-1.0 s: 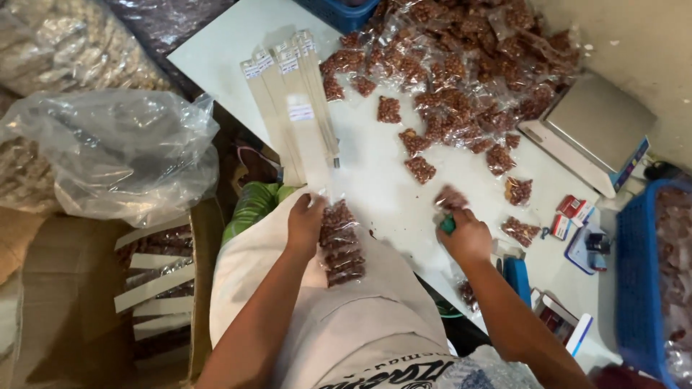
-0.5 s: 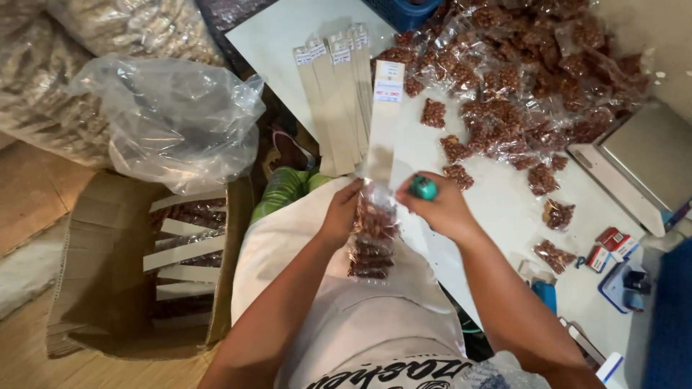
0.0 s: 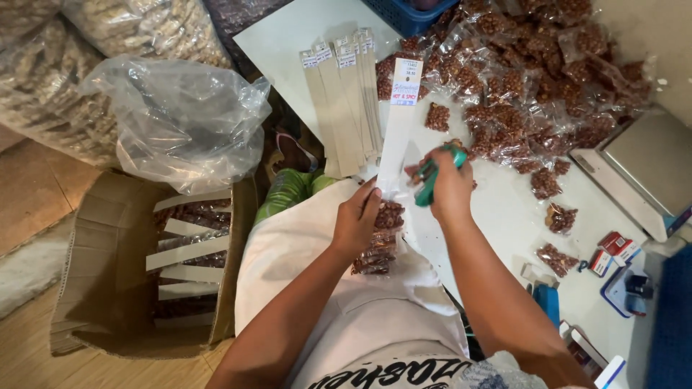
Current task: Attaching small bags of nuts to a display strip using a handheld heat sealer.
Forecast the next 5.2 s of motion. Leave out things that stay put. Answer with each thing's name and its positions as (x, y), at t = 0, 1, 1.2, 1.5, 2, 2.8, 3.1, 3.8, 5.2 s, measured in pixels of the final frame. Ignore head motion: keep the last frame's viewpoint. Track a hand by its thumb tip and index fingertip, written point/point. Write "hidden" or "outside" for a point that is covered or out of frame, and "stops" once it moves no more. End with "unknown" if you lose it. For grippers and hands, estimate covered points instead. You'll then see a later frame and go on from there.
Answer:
white display strip with nut bags: (388, 176) (356, 186) (361, 183) (385, 177) (391, 177) (355, 198) (372, 197) (371, 195) (377, 193)
green handheld sealer: (437, 173) (473, 227) (483, 213) (424, 173) (417, 158) (483, 186) (476, 198) (484, 190) (457, 175)
small bag of nuts: (545, 183) (497, 212) (461, 208) (386, 200) (394, 202) hidden hidden hidden hidden
small bag of nuts: (466, 179) (466, 179) (466, 179) (466, 179) (466, 179) (463, 191) (456, 211) (462, 212) (462, 212)
small bag of nuts: hidden hidden hidden hidden hidden (490, 164) (490, 164) (477, 177) hidden
left hand: (377, 195)/(380, 182) (355, 181)/(343, 180) (364, 183)/(354, 186) (371, 176)/(377, 175) (377, 187)/(381, 164) (357, 178)/(347, 186) (367, 176)/(369, 182) (366, 177)/(367, 180) (372, 181)/(369, 184)
right hand: (432, 151)/(430, 155) (471, 235)/(485, 221) (468, 217)/(480, 214) (405, 184)/(406, 176) (426, 122)/(418, 139) (475, 195)/(483, 190) (466, 210)/(481, 195) (474, 199)/(488, 188) (469, 150)/(461, 158)

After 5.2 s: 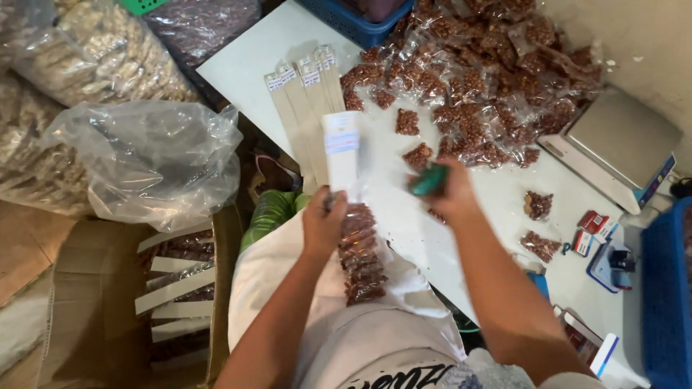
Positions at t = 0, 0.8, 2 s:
green handheld sealer: (428, 180) (398, 168) (430, 185)
small bag of nuts: (437, 215) (360, 207) hidden
left hand: (345, 198)/(344, 202) (344, 178)/(351, 178) (334, 185)/(334, 189)
right hand: (435, 156)/(430, 164) (375, 183)/(379, 175) (439, 194)/(434, 178)

